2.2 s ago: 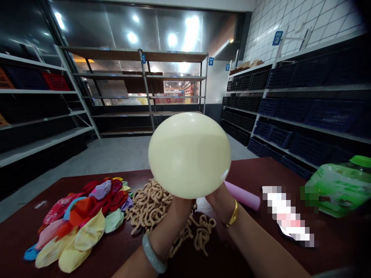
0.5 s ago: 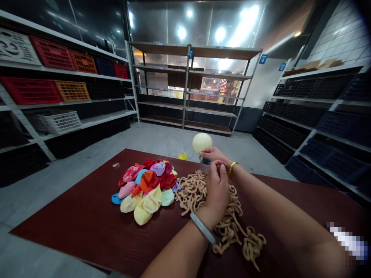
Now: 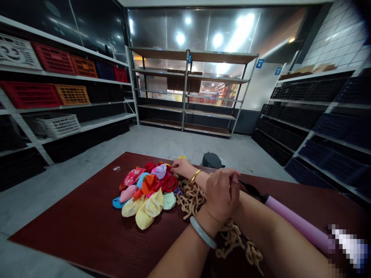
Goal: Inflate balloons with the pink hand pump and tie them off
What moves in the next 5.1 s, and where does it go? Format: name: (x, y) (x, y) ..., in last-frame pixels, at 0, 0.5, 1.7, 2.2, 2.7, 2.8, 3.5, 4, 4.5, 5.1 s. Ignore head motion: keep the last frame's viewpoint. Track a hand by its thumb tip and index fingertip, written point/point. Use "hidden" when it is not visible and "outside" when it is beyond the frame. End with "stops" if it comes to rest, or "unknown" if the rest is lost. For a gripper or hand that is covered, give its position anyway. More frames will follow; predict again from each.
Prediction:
red printed balloon: (170, 169) (195, 152) (202, 161) (210, 167) (216, 169) (220, 171) (227, 172) (218, 162) (206, 161) (226, 167)
pink hand pump: (288, 215) hidden (264, 194) (246, 194) (247, 195) (246, 195) (252, 200) (251, 198) (251, 199) (256, 198)
left hand: (234, 178)/(239, 174) (211, 163)/(204, 156) (205, 158)/(210, 157) (215, 162)/(219, 164) (226, 164)/(228, 167) (230, 167)/(232, 169) (242, 172)/(241, 172) (231, 164)/(226, 159) (219, 160)/(214, 152) (243, 172)/(238, 167)
right hand: (171, 169)/(173, 169) (197, 149)/(200, 149) (270, 205)/(269, 195) (250, 203)/(250, 188) (252, 204)/(253, 191) (252, 204)/(253, 191) (251, 210)/(249, 196) (250, 210)/(245, 190) (251, 210)/(245, 190) (255, 210)/(249, 192)

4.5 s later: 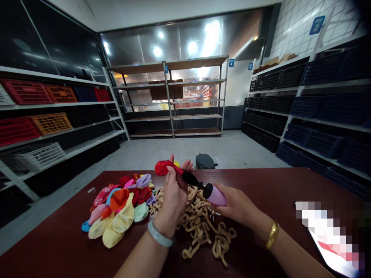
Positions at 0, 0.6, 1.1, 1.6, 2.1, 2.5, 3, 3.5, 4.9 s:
red printed balloon: (163, 168) (181, 170) (173, 169) (177, 176) (149, 159) (163, 161) (148, 160) (156, 165) (143, 164)
pink hand pump: (216, 195) (220, 193) (220, 193) (217, 196) (221, 198) (224, 199) (225, 202) (230, 206) (227, 207)
left hand: (172, 165)/(174, 157) (195, 171)/(194, 167) (193, 170)/(192, 164) (192, 171)/(192, 173) (172, 163)/(170, 162) (181, 167)/(180, 167) (169, 164)/(167, 166) (171, 164)/(171, 166) (168, 165)/(160, 165)
right hand: (214, 205)/(209, 187) (216, 205)/(212, 188) (215, 205)/(212, 189) (214, 208)/(209, 190) (218, 211)/(211, 197) (220, 212)/(214, 198) (221, 215)/(211, 200) (228, 219)/(217, 207) (227, 217)/(215, 205)

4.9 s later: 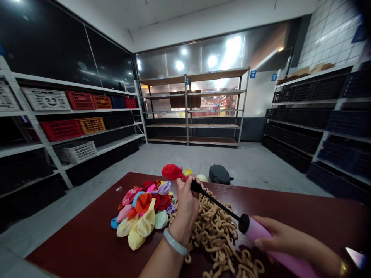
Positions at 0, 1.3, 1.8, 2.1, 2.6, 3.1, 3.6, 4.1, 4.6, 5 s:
red printed balloon: (171, 172) (182, 181) (176, 178) (159, 178) (176, 170) (181, 169) (170, 170) (193, 176) (163, 171) (193, 183)
pink hand pump: (258, 232) hidden (254, 233) (236, 206) (227, 204) (231, 207) (246, 210) (240, 215) (247, 211) (246, 216)
left hand: (194, 176)/(186, 175) (194, 178)/(194, 174) (188, 174)/(186, 177) (173, 169)/(172, 173) (197, 176)/(197, 179) (202, 178)/(202, 182) (193, 175)/(193, 178) (218, 188)/(219, 193) (185, 174)/(186, 178) (220, 191)/(221, 195)
right hand: (258, 245)/(241, 227) (187, 174)/(189, 177) (232, 198)/(227, 190) (246, 218)/(239, 198) (228, 214)/(231, 204) (225, 212)/(230, 204) (238, 216)/(240, 203) (232, 220)/(234, 207) (240, 215)/(244, 208) (236, 218)/(242, 210)

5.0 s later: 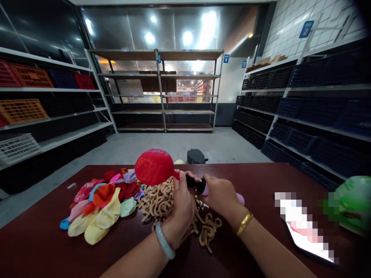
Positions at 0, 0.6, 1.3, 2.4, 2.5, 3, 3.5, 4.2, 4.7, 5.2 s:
red printed balloon: (155, 167) (116, 158) (151, 165) (149, 165) (147, 165) (115, 158) (146, 162) (116, 156) (145, 167) (110, 161)
left hand: (183, 170)/(185, 174) (145, 157)/(148, 162) (183, 173)/(187, 177) (183, 171)/(185, 175) (176, 168)/(179, 171) (155, 160)/(157, 165) (183, 171)/(185, 176) (159, 161)/(159, 165) (183, 172)/(187, 177) (152, 157)/(151, 162)

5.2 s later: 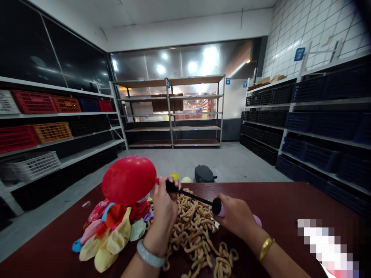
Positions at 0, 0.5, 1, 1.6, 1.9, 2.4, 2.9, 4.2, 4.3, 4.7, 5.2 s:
red printed balloon: (129, 180) (157, 187) (119, 174) (156, 186) (152, 185) (128, 180) (160, 185) (162, 182) (159, 184) (152, 181) (127, 181)
pink hand pump: (221, 208) (217, 214) (220, 207) (218, 213) (216, 213) (222, 208) (218, 211) (219, 213) (218, 213) (215, 212) (221, 207)
left hand: (165, 176)/(163, 181) (196, 194)/(197, 197) (164, 175)/(163, 180) (196, 193)/(197, 195) (191, 189)/(194, 194) (167, 176)/(164, 181) (196, 191)/(201, 195) (194, 191)/(198, 196) (195, 193)/(199, 196) (188, 188)/(193, 193) (164, 176)/(164, 181)
right hand: (214, 212)/(218, 204) (212, 217)/(213, 210) (210, 212)/(216, 203) (212, 217)/(213, 208) (210, 215)/(212, 208) (214, 211)/(218, 202) (212, 216)/(216, 206) (212, 215)/(215, 206) (212, 216)/(214, 207) (208, 213)/(211, 207) (215, 210)/(218, 202)

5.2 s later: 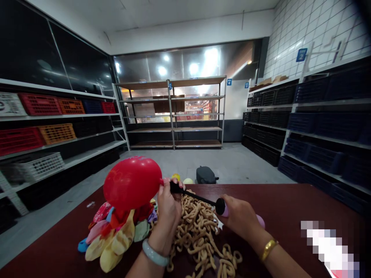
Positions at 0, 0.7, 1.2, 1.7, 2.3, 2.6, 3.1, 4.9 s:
red printed balloon: (133, 182) (160, 185) (126, 174) (142, 179) (160, 187) (160, 184) (153, 178) hidden
pink hand pump: (225, 208) (221, 215) (223, 210) (225, 211) (221, 214) (218, 217) (217, 217) (222, 215)
left hand: (169, 178)/(169, 182) (200, 194)/(202, 197) (169, 178)/(169, 182) (181, 183)/(183, 187) (199, 193)/(204, 198) (193, 193)/(199, 195) (187, 186)/(187, 190) unknown
right hand: (219, 212)/(221, 203) (215, 218)/(215, 209) (215, 213)/(219, 204) (219, 213)/(221, 205) (215, 217)/(215, 203) (212, 221)/(208, 203) (210, 222)/(205, 198) (213, 221)/(211, 205)

